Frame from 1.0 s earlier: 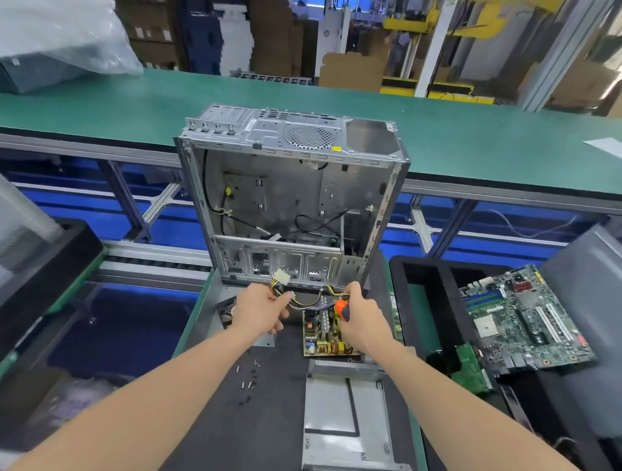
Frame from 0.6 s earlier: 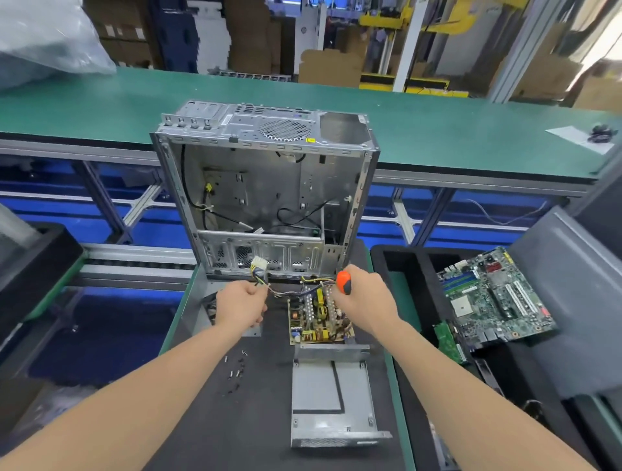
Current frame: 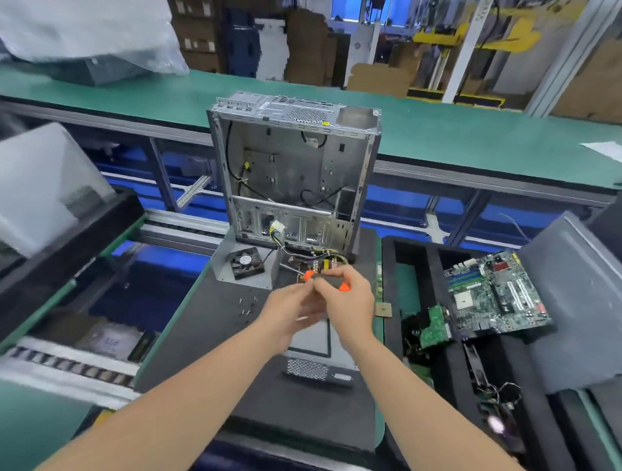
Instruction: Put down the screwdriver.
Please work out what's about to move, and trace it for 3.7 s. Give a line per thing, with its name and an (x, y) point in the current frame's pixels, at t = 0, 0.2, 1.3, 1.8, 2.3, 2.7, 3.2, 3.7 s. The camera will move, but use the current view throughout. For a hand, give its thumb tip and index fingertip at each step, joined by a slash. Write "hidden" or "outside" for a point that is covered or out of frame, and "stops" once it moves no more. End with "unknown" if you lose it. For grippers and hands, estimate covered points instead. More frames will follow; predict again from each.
orange-handled screwdriver: (313, 278) (283, 300) outside outside outside stops
left hand: (316, 284)/(325, 289) (279, 304)/(287, 303) outside outside (30, 448)/(39, 440) (99, 430)/(97, 424) (88, 437)/(89, 436) (100, 433)/(106, 421)
right hand: (316, 281)/(320, 277) (279, 309)/(289, 305) outside outside (71, 448)/(68, 454) (114, 435)/(109, 444) (88, 434)/(114, 437) (118, 443)/(123, 441)

